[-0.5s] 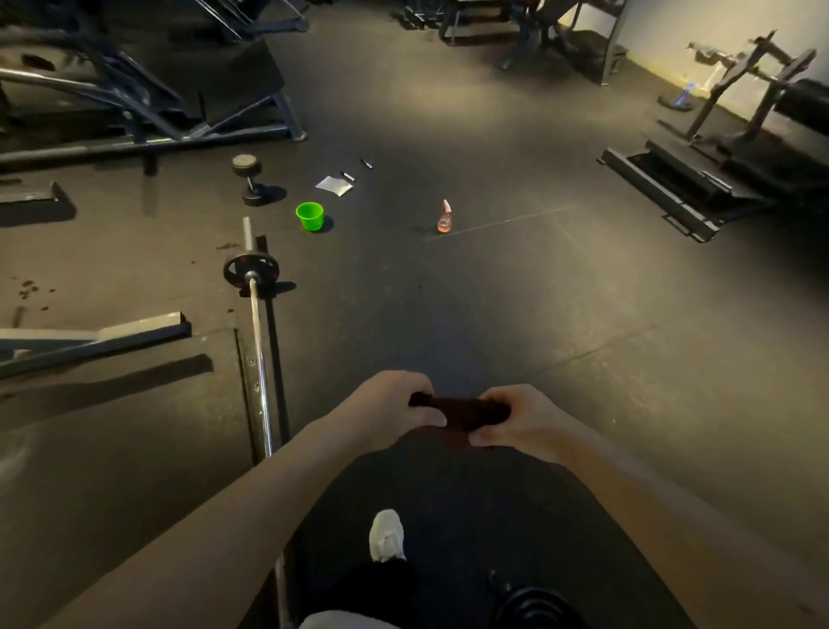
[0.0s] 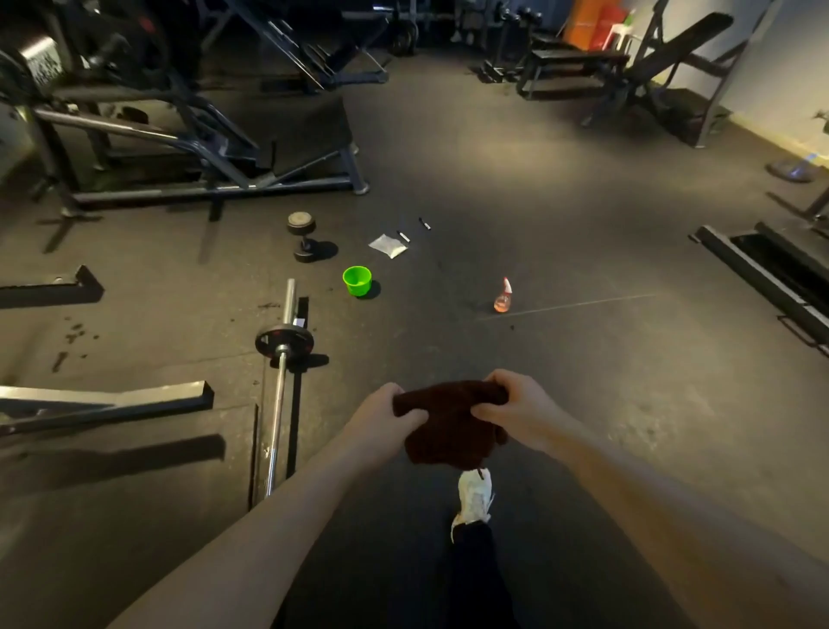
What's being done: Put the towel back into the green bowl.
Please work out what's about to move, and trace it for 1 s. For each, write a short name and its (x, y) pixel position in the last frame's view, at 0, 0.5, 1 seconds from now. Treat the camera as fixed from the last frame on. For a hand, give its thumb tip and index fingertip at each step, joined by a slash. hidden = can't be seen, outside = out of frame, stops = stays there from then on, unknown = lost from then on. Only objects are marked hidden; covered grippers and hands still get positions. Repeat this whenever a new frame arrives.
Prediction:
brown towel: (449, 424) (431, 226) (374, 192)
left hand: (427, 402)/(418, 398) (419, 219)/(404, 211) (359, 189)/(353, 187)
right hand: (475, 403)/(477, 393) (440, 219)/(441, 209) (376, 185)/(377, 181)

